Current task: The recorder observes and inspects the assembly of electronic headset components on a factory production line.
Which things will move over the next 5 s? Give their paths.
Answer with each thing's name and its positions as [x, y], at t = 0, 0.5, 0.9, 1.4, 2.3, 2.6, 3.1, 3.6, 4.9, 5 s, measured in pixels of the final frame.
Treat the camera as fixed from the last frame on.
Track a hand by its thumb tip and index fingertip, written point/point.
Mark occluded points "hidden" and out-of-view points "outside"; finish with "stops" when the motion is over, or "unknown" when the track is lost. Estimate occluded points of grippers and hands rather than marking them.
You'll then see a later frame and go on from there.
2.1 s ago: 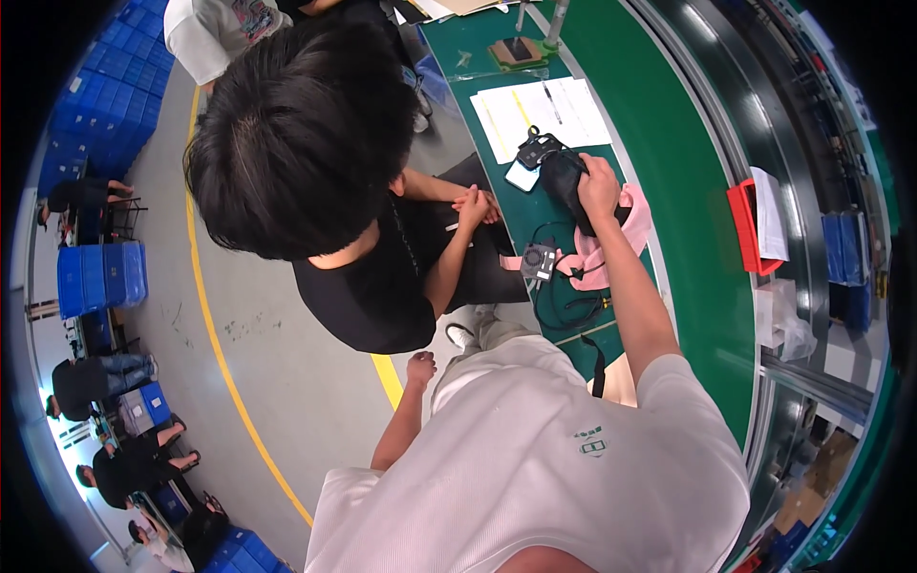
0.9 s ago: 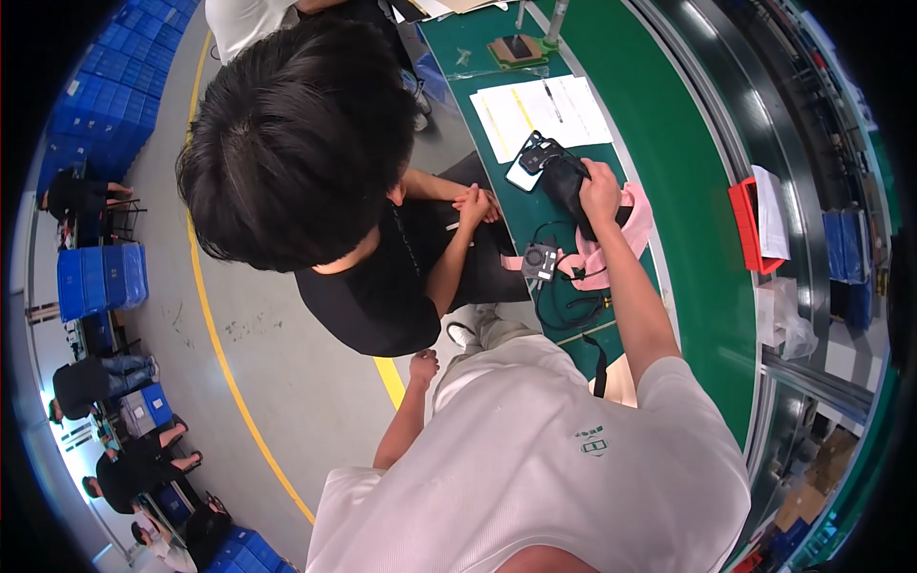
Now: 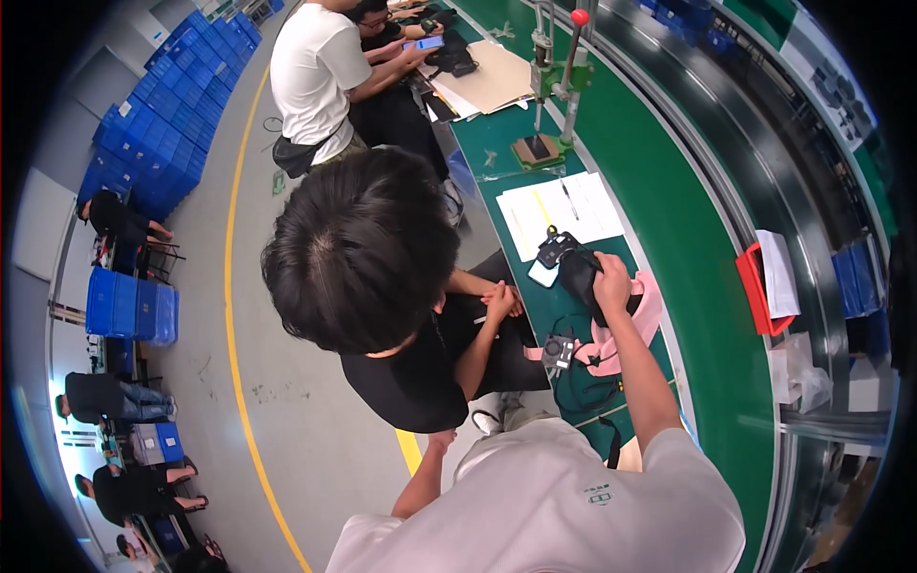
right hand: [604, 271]/[599, 254] [605, 271]/[600, 254] [606, 270]/[603, 253] [609, 272]/[605, 256] [616, 276]/[612, 260] [604, 265]/[600, 248] [599, 272]/[596, 255] [616, 272]/[613, 256] [622, 266]/[617, 248] [621, 267]/[616, 248]

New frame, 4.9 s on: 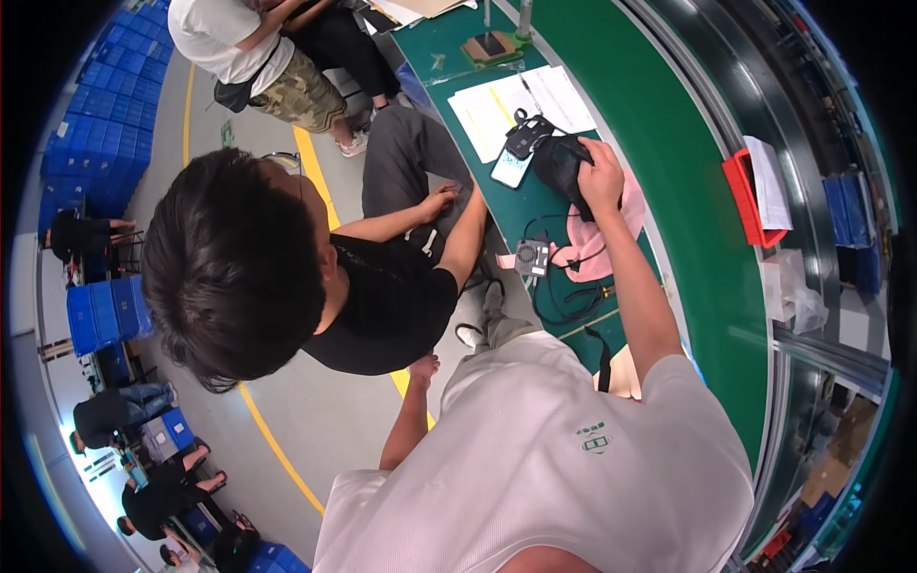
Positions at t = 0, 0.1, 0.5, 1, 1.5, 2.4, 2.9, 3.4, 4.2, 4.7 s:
black mesh cap with camera module: [559, 162] [559, 161] [559, 161] [557, 164] [553, 166] [557, 161] [569, 139] [596, 181] [594, 192] [579, 201]
left hand: [434, 355]/[433, 353] [434, 354]/[435, 353] [431, 351]/[429, 355] [431, 350]/[433, 351] [431, 351]/[432, 353] [433, 349]/[435, 347] [432, 346]/[435, 345] [412, 404]/[414, 405] [398, 384]/[401, 384] [404, 384]/[407, 383]
right hand: [591, 160]/[584, 140] [591, 161]/[583, 141] [590, 161]/[581, 141] [588, 164]/[579, 145] [580, 164]/[574, 146] [585, 158]/[578, 142] [606, 134]/[597, 117] [617, 181]/[614, 172] [622, 178]/[626, 172] [508, 193]/[510, 181]

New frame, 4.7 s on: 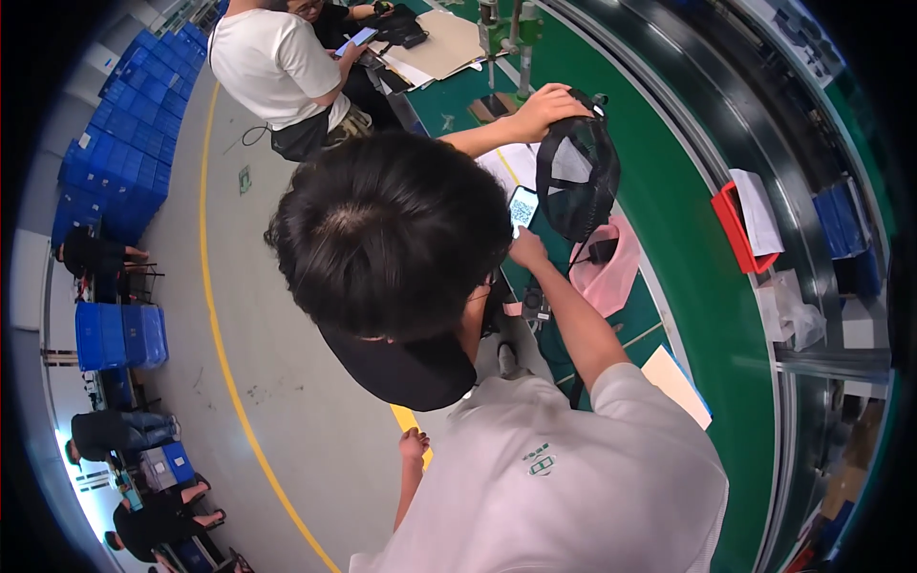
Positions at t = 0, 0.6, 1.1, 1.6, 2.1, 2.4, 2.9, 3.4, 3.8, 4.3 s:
left hand: [415, 429]/[417, 428] [401, 446]/[405, 447] [359, 447]/[363, 448] [330, 444]/[334, 446] [344, 425]/[347, 424] [343, 433]/[345, 432] [340, 418]/[344, 419] [342, 420]/[345, 421] [334, 411]/[336, 414] [284, 404]/[288, 404]
right hand: [512, 244]/[513, 233] [518, 235]/[532, 221] [570, 315]/[569, 307] [534, 335]/[546, 322] [532, 328]/[544, 311] [529, 329]/[542, 312] [523, 338]/[544, 315] [525, 335]/[545, 313] [537, 330]/[555, 308] [434, 426]/[436, 427]

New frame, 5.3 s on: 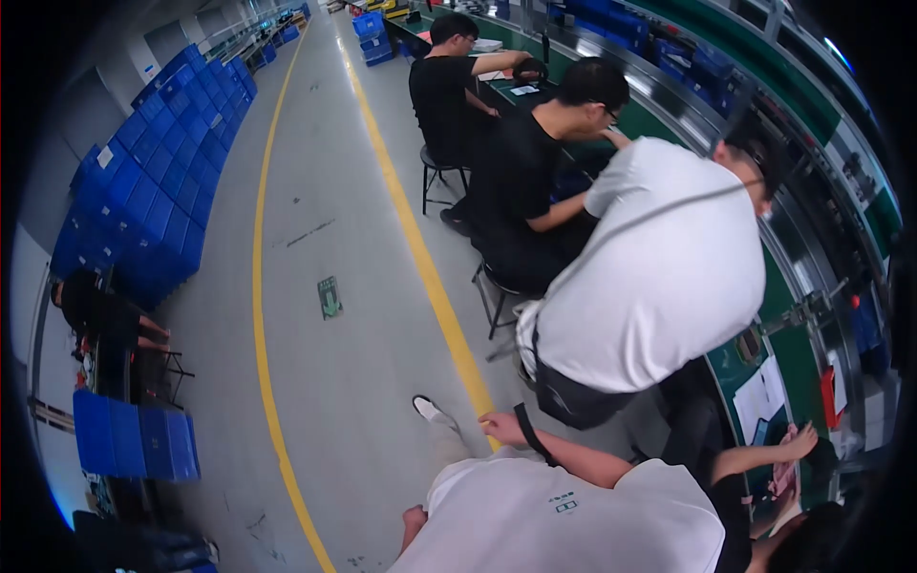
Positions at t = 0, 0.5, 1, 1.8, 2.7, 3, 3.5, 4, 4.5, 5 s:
left hand: [420, 521]/[422, 525] [327, 351]/[329, 352] [352, 297]/[353, 301] [400, 172]/[401, 177] [409, 167]/[410, 172] unknown
right hand: [485, 428]/[480, 421] [445, 307]/[446, 305] [439, 221]/[442, 222] [483, 187]/[485, 191] [498, 176]/[498, 180] [498, 176]/[499, 182] [500, 197]/[498, 201] [532, 163]/[532, 167] [491, 84]/[500, 86] [457, 171]/[462, 177]

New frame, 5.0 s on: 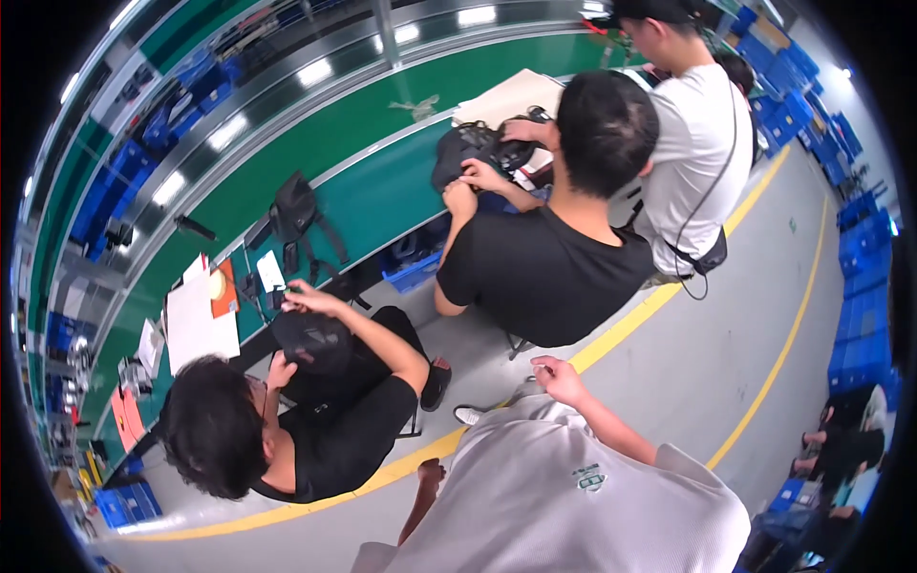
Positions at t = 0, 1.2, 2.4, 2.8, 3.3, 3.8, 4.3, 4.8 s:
left hand: [430, 454]/[433, 455] [707, 307]/[700, 318] [728, 200]/[727, 204] [697, 179]/[695, 182] [691, 163]/[686, 164] [691, 189]/[685, 192] [683, 200]/[678, 202] [619, 144]/[626, 134]
right hand: [538, 370]/[534, 364] [723, 346]/[718, 345] [754, 233]/[749, 233] [718, 172]/[713, 171] [689, 134]/[684, 135] [668, 114]/[664, 110] [656, 111]/[652, 106] [638, 123]/[633, 110]

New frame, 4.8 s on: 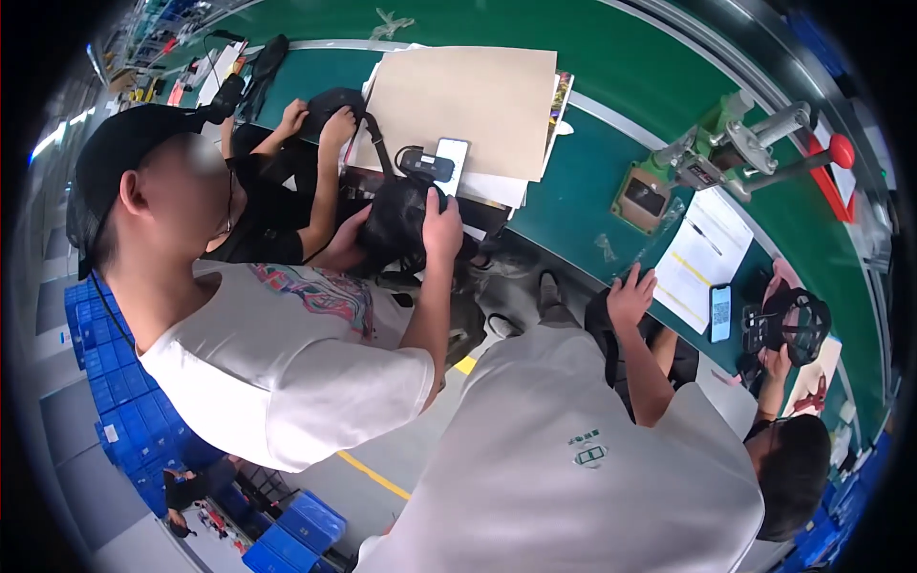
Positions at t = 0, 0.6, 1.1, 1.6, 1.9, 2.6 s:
left hand: [327, 245]/[334, 247] [380, 222]/[404, 217] [412, 187]/[449, 176] [425, 194]/[445, 186] [423, 195]/[433, 189] [401, 197]/[418, 197]
right hand: [619, 281]/[639, 264] [618, 278]/[637, 260] [631, 251]/[636, 260] [636, 266]/[643, 269] [626, 266]/[633, 269] [628, 265]/[634, 268]

